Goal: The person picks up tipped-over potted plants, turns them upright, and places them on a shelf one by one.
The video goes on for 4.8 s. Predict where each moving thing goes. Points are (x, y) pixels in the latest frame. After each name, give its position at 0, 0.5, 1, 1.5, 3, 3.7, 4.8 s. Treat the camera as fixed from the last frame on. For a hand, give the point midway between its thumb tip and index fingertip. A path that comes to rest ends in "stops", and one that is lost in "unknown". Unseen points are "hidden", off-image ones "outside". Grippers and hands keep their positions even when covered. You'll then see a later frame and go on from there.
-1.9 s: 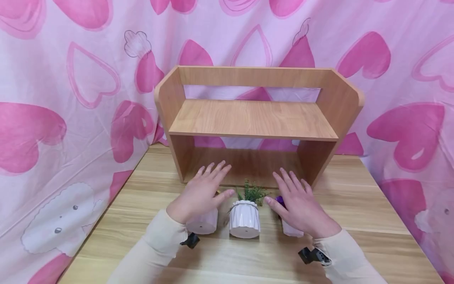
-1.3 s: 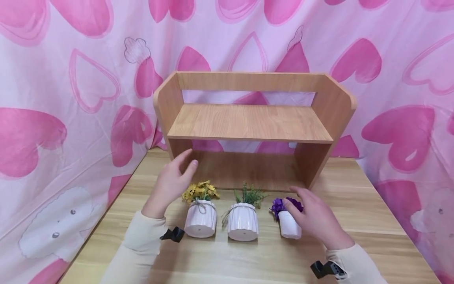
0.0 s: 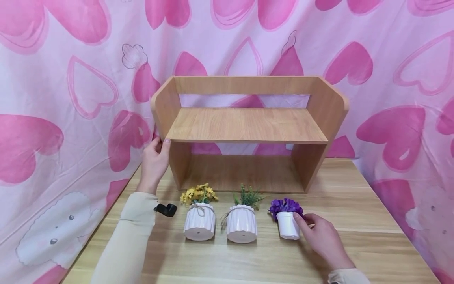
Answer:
right hand: (301, 217) (297, 213) (293, 216) (294, 215) (297, 221) (297, 227) (296, 227)

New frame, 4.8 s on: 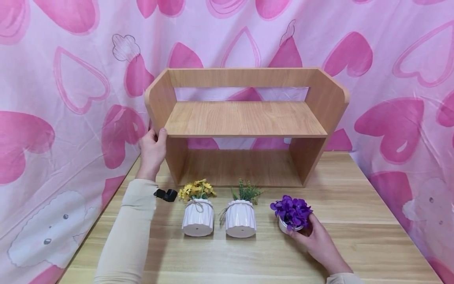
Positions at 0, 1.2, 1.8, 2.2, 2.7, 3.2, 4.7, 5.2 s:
purple flowers in smooth white pot: (291, 215) (298, 182) (299, 155) (303, 136) (303, 122) (302, 118) (298, 111) (298, 111)
right hand: (295, 222) (300, 183) (301, 153) (306, 135) (307, 121) (305, 116) (316, 122) (309, 146)

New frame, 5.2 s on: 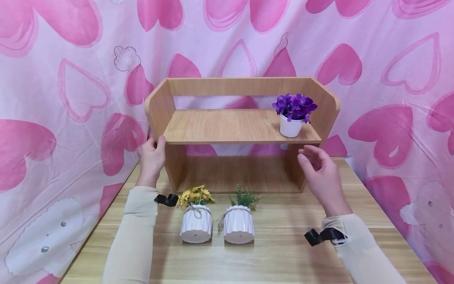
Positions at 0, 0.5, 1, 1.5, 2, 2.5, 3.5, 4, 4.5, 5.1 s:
right hand: (304, 150) (288, 175) (275, 195) (262, 206) (252, 215) (246, 217) (243, 215) (244, 217) (247, 213) (246, 213)

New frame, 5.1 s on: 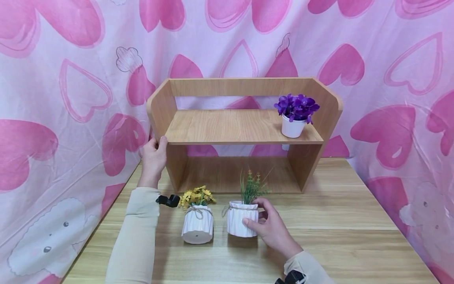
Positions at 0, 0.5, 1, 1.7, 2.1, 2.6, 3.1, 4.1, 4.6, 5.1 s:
green sprigs with orange buds in ribbed white pot: (243, 215) (244, 215) (245, 218) (244, 220) (245, 220) (245, 220) (245, 220) (245, 220) (248, 217) (257, 203)
right hand: (248, 214) (248, 219) (249, 223) (249, 227) (249, 227) (253, 225) (248, 221) (245, 222) (250, 223) (257, 206)

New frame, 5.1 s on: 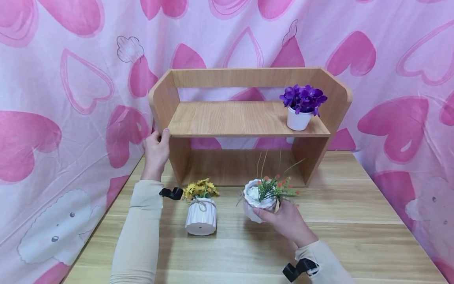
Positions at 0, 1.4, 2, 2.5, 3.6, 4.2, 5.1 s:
green sprigs with orange buds in ribbed white pot: (260, 197) (262, 143) (261, 126) (257, 119) (252, 108) stops
right hand: (261, 200) (261, 140) (261, 121) (256, 114) (255, 102) (269, 118) (244, 167)

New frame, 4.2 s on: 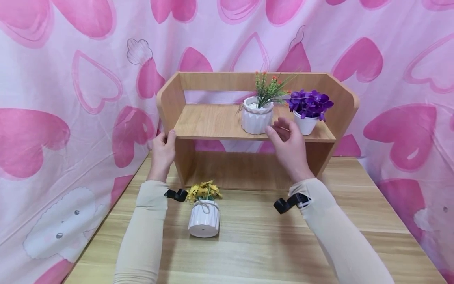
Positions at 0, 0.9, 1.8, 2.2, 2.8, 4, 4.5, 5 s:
yellow flowers in ribbed white pot: (205, 211) (205, 211) (205, 211) (205, 211) (204, 210) (208, 204) (215, 200) (218, 204)
right hand: (275, 121) (248, 169) (228, 197) (220, 202) (210, 206) (214, 204) (220, 203) (224, 212)

